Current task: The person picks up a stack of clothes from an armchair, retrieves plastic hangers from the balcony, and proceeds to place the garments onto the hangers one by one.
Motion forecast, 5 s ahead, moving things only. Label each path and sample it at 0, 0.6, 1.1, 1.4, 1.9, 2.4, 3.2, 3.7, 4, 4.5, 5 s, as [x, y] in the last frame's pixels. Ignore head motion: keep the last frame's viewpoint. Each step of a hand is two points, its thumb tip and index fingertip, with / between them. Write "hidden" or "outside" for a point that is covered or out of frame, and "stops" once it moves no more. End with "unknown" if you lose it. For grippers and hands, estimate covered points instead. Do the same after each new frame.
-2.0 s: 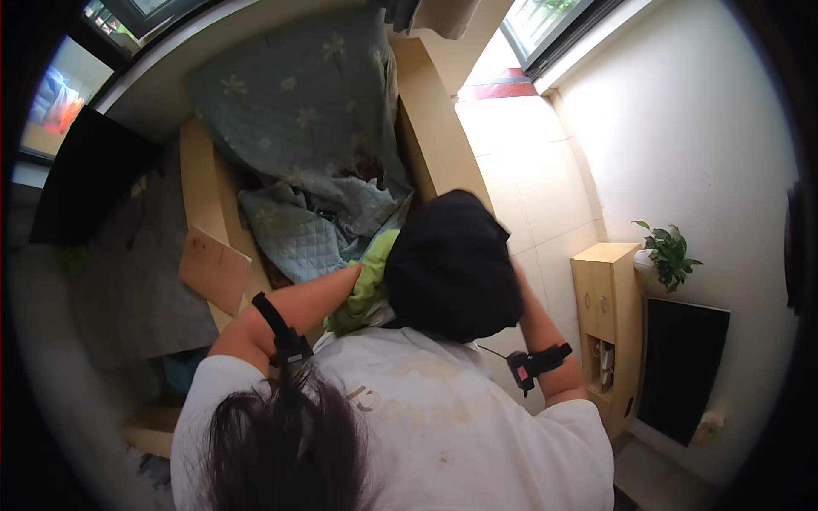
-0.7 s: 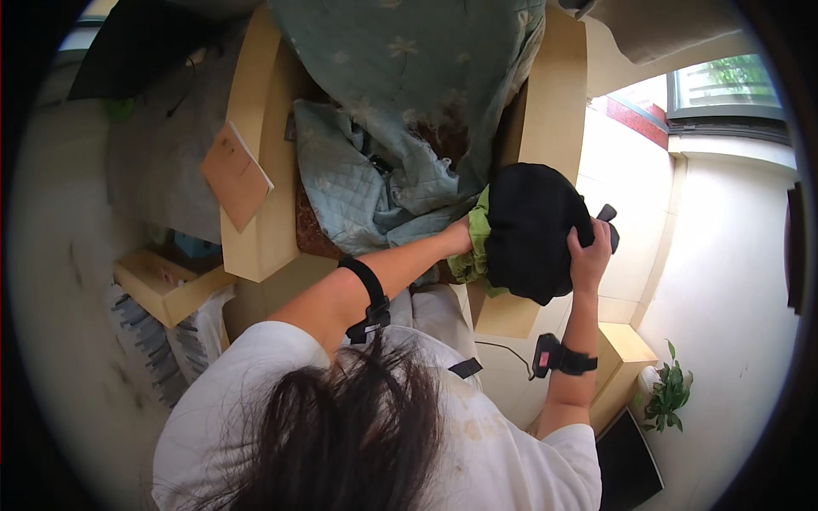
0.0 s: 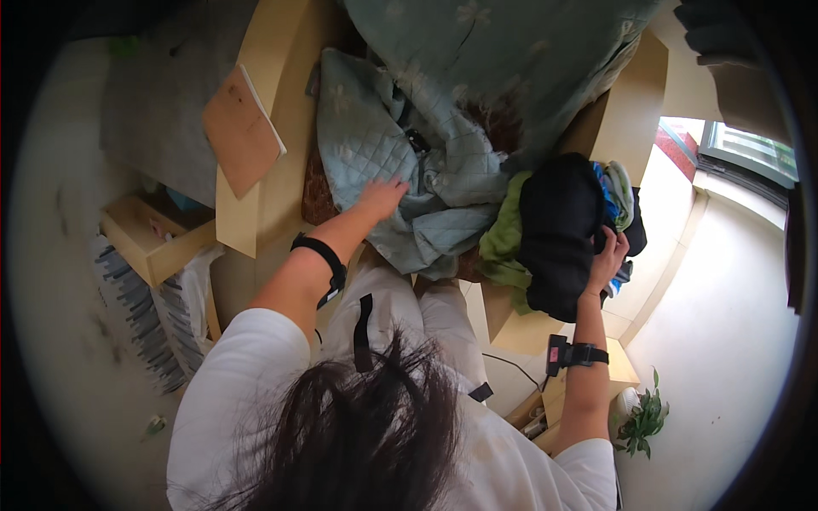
blue-green quilted seat cover: [412, 172] [383, 184] [380, 163] [404, 147] [407, 146] [409, 141] [431, 140] [428, 133] [431, 154] [434, 153] [421, 152]
left hand: [400, 208]/[405, 192] [312, 248]/[312, 247] [427, 145]/[413, 112] [437, 94]/[432, 87] [440, 157]/[449, 148] [447, 183]/[427, 156] [496, 159]/[494, 151] [508, 134]/[513, 121] [364, 69]/[363, 69] [360, 53]/[356, 54] [342, 131]/[344, 129]
right hand: [594, 237]/[606, 227] [601, 238]/[611, 228] [598, 247]/[610, 234] [602, 243]/[610, 231] [596, 238]/[606, 227] [596, 242]/[607, 233] [592, 245]/[605, 233] [593, 251]/[605, 239] [597, 254]/[608, 245] [597, 253]/[612, 247] [596, 248]/[610, 240]

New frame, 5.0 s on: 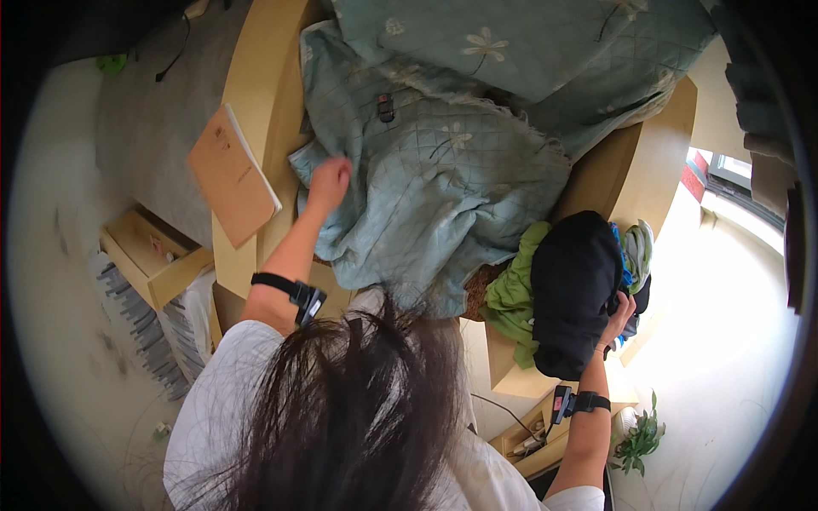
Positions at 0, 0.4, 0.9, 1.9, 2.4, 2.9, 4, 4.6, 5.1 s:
stack of clothes with black garment on top: [578, 291] [591, 286] [581, 283] [561, 276] [390, 198] [423, 186] [448, 221] [440, 230] [440, 230]
blue-green quilted seat cover: [428, 194] [433, 189] [448, 176] [392, 210] stops
green shorts: [514, 294] [514, 294] [514, 294] [523, 267] [320, 124] [333, 130] stops
left hand: [342, 172]/[344, 169] [312, 225]/[303, 217] [303, 268]/[294, 259] [544, 292]/[540, 271] [327, 247]/[334, 209] [331, 275]/[344, 238] [324, 398]/[369, 342] [363, 257]/[368, 226] [378, 288]/[386, 275]

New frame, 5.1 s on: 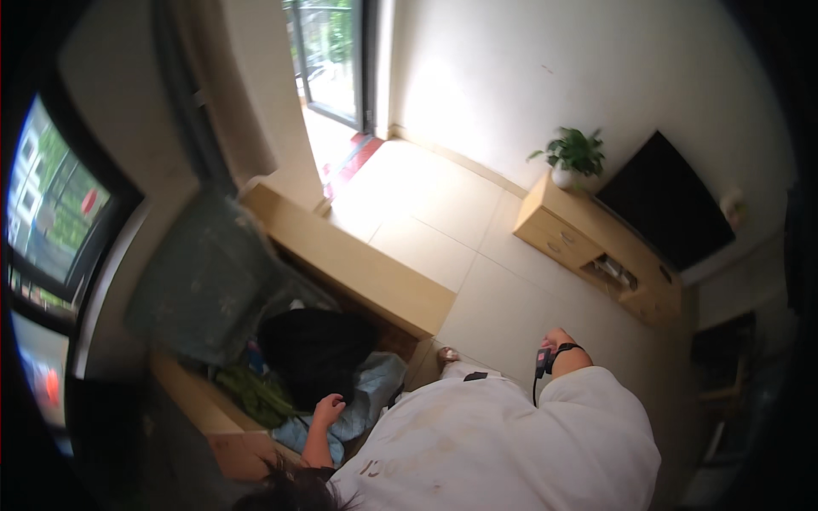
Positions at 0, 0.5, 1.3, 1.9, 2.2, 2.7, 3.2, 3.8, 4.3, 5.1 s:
left hand: [344, 405]/[341, 398] [422, 359]/[419, 354] [429, 248]/[424, 249] [388, 198]/[386, 201] [371, 172]/[370, 177] [320, 125]/[319, 129] [282, 129]/[283, 133] [245, 136]/[247, 139] [209, 99]/[209, 102] [202, 71]/[197, 78]
right hand: [543, 335]/[540, 338] [555, 313]/[551, 315] [558, 224]/[555, 226] [466, 103]/[463, 106] [415, 80]/[412, 83] [353, 60]/[350, 63] [302, 63]/[303, 67] [252, 63]/[252, 66] [227, 52]/[228, 54] [213, 69]/[214, 70]

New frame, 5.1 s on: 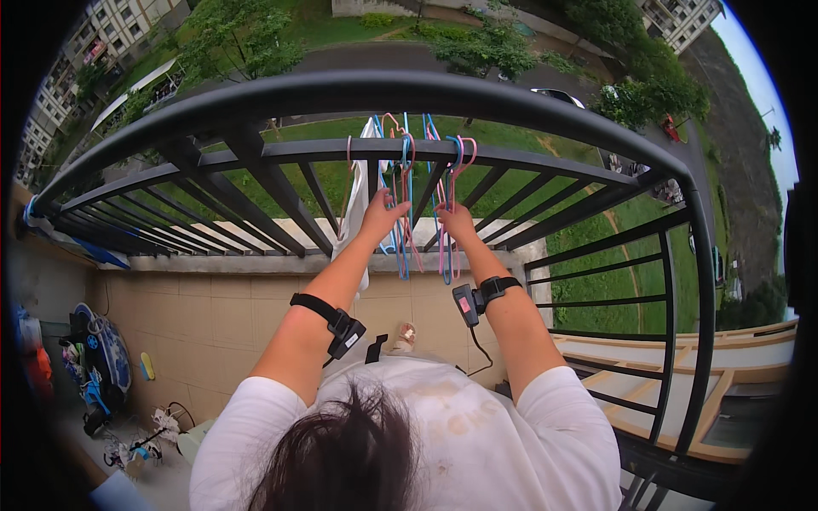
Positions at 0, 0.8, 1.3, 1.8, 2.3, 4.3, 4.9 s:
bunch of pink and blue hangers: [426, 204] [443, 235] [441, 264] [448, 374] [484, 496] outside outside
left hand: [409, 205]/[388, 190] [429, 197]/[434, 205] [441, 281]/[441, 287] [437, 367]/[427, 364] [452, 426]/[449, 420] outside outside
right hand: [439, 210]/[442, 207] [469, 256]/[463, 257] [455, 271]/[449, 263] [434, 380]/[439, 371] [488, 490]/[484, 488] outside outside

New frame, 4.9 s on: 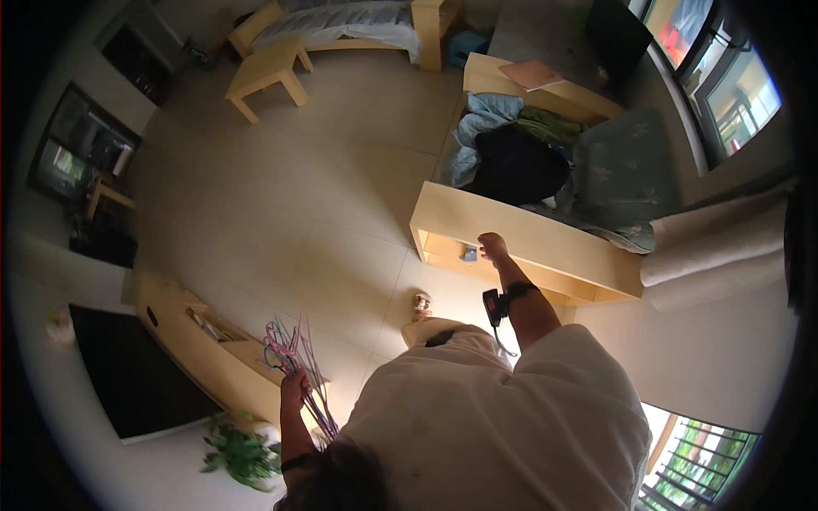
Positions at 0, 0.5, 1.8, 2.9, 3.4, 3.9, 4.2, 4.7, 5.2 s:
bunch of pink and blue hangers: [299, 373] [267, 227] [499, 47] [518, 37] stops
blue plastic hanger: hidden hidden hidden [533, 31] [478, 35] [505, 49] [551, 52] [554, 46] [570, 39]
green shorts: [547, 125] [547, 125] [547, 125] [547, 125] [547, 125] [530, 139] [542, 72] [534, 42] [538, 69]
left hand: [301, 368]/[300, 377] [274, 222]/[271, 229] [487, 53]/[485, 53] [516, 28]/[522, 26] [481, 32]/[486, 36] [494, 46]/[496, 50] [529, 50]/[541, 51] [547, 37]/[570, 59] [558, 41]/[563, 43]
right hand: [476, 238]/[477, 237] [478, 213]/[486, 215] [503, 187]/[504, 190] [503, 157]/[501, 162] [545, 130]/[551, 133] [523, 152]/[525, 156] [544, 80]/[552, 82] [547, 38]/[556, 43] [542, 109]/[558, 115]

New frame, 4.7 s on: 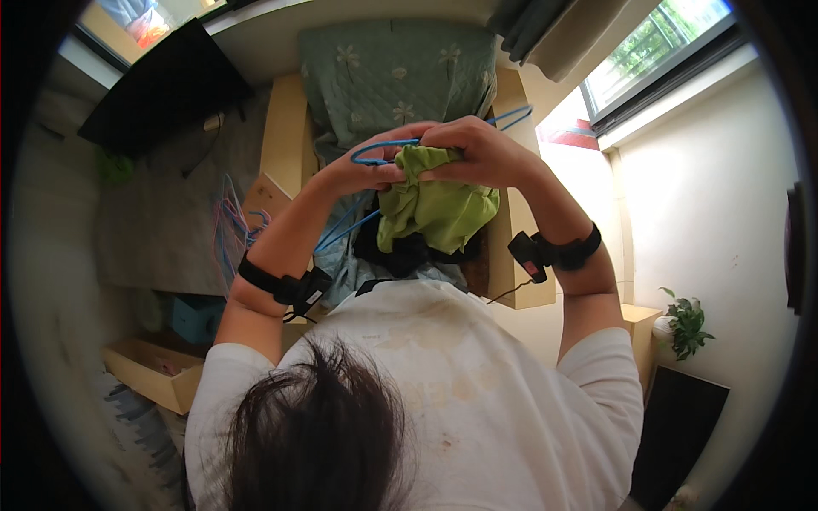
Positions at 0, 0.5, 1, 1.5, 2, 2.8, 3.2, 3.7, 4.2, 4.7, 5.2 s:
blue plastic hanger: [409, 160] [359, 124] [315, 179] [337, 152] [297, 136] [303, 80] [259, 72] [205, 57] [273, 59] [246, 82] [313, 87]
green shorts: [432, 202] [394, 195] [391, 201] [397, 201] [410, 150] [397, 143] [385, 96] [382, 62] [364, 104] [367, 124] [376, 146]
left hand: [405, 172]/[429, 131] [370, 152]/[372, 141] [339, 206]/[338, 188] [368, 167]/[356, 159] [337, 117]/[331, 103] [303, 94]/[305, 77] [281, 44]/[271, 41] [227, 26]/[227, 28] [275, 12]/[280, 9] [248, 99]/[246, 91] [301, 120]/[302, 107]
right hand: [428, 173]/[423, 153] [435, 186]/[435, 163] [432, 164]/[427, 156] [443, 161]/[446, 158] [484, 100]/[470, 84] [487, 91]/[469, 76] [481, 29]/[467, 23] outside [422, 62]/[426, 49] [489, 55]/[491, 51] [452, 84]/[442, 76]

